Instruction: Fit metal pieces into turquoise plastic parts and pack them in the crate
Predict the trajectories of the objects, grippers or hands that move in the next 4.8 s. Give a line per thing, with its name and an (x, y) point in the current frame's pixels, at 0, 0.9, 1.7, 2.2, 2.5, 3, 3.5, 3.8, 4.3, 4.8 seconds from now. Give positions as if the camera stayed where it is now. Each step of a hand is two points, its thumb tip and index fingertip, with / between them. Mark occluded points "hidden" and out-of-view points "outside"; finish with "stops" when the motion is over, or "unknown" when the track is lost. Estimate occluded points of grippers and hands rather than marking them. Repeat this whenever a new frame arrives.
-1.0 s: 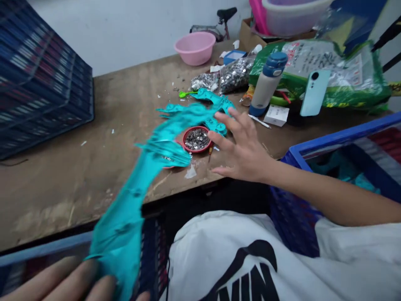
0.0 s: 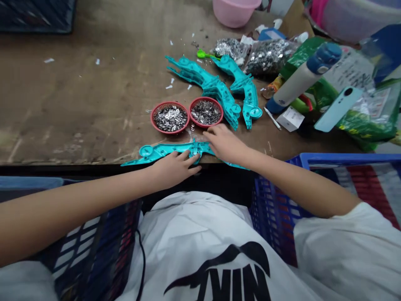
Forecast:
long turquoise plastic part: (194, 149) (187, 150) (192, 149) (187, 145) stops
small silver metal piece: hidden hidden hidden hidden hidden hidden hidden (192, 138) (196, 148) (196, 149)
left hand: (183, 171)/(199, 168) (184, 165)/(195, 160) (191, 164)/(197, 159) (174, 123)/(175, 124) (169, 120)/(176, 122) (165, 116)/(170, 112) (169, 118)/(172, 114) (194, 138)/(191, 133) (199, 150)/(196, 135) (199, 151)/(196, 137)
right hand: (210, 142)/(203, 134) (210, 112)/(210, 112) (211, 108)/(207, 107) (212, 110)/(208, 110) (209, 110)/(206, 111) (217, 137)/(215, 137) (211, 140)/(213, 140) (206, 140)/(210, 140) (205, 139)/(208, 138) (206, 144)/(205, 142)

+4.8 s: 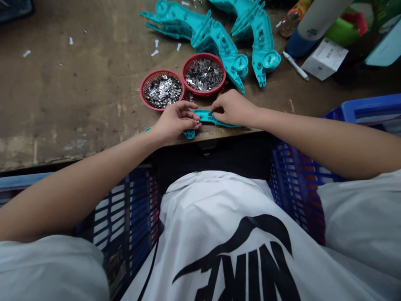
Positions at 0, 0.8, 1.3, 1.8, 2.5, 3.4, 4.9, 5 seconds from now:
long turquoise plastic part: (190, 122) (188, 122) (187, 125) (186, 127) (185, 128) (197, 128) stops
left hand: (202, 126)/(196, 109) (158, 93)/(161, 89) (161, 94)/(160, 97) (166, 93)/(160, 97) (176, 94)/(175, 93) (201, 136)/(208, 133) (198, 130)/(204, 131) (198, 130)/(202, 133)
right hand: (209, 116)/(208, 115) (209, 119)/(210, 119) (212, 121)/(210, 121) (212, 123)/(209, 124) (199, 109)/(191, 105) (211, 117)/(206, 122) (215, 108)/(215, 111) (213, 108)/(210, 110)

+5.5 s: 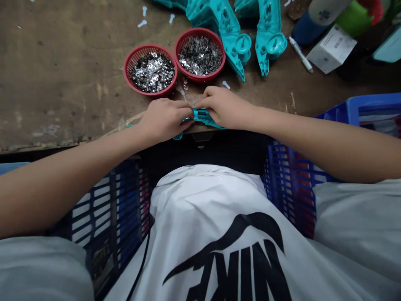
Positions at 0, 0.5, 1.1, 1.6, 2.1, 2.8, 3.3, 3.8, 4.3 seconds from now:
left hand: (189, 120)/(192, 120) (192, 121)/(193, 124) (193, 121)/(194, 123) (192, 121)/(194, 124) (193, 121)/(194, 124) (192, 121)/(195, 125) (191, 120)/(192, 118) (190, 120)/(195, 103) (192, 120)/(198, 111)
right hand: (203, 110)/(194, 111) (203, 115)/(200, 118) (203, 114)/(203, 119) (204, 112)/(201, 116) (206, 115)/(202, 115) (202, 111)/(203, 114) (207, 111)/(190, 95) (205, 106)/(199, 111) (207, 110)/(200, 113)

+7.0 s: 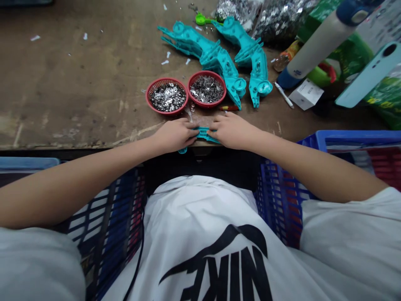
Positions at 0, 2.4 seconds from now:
long turquoise plastic part: (199, 134) (36, 98)
blue crate with striped lining: (94, 222) outside
left hand: (194, 138)/(196, 137) (60, 259)/(77, 242)
right hand: (212, 136)/(212, 136) (144, 147)/(104, 145)

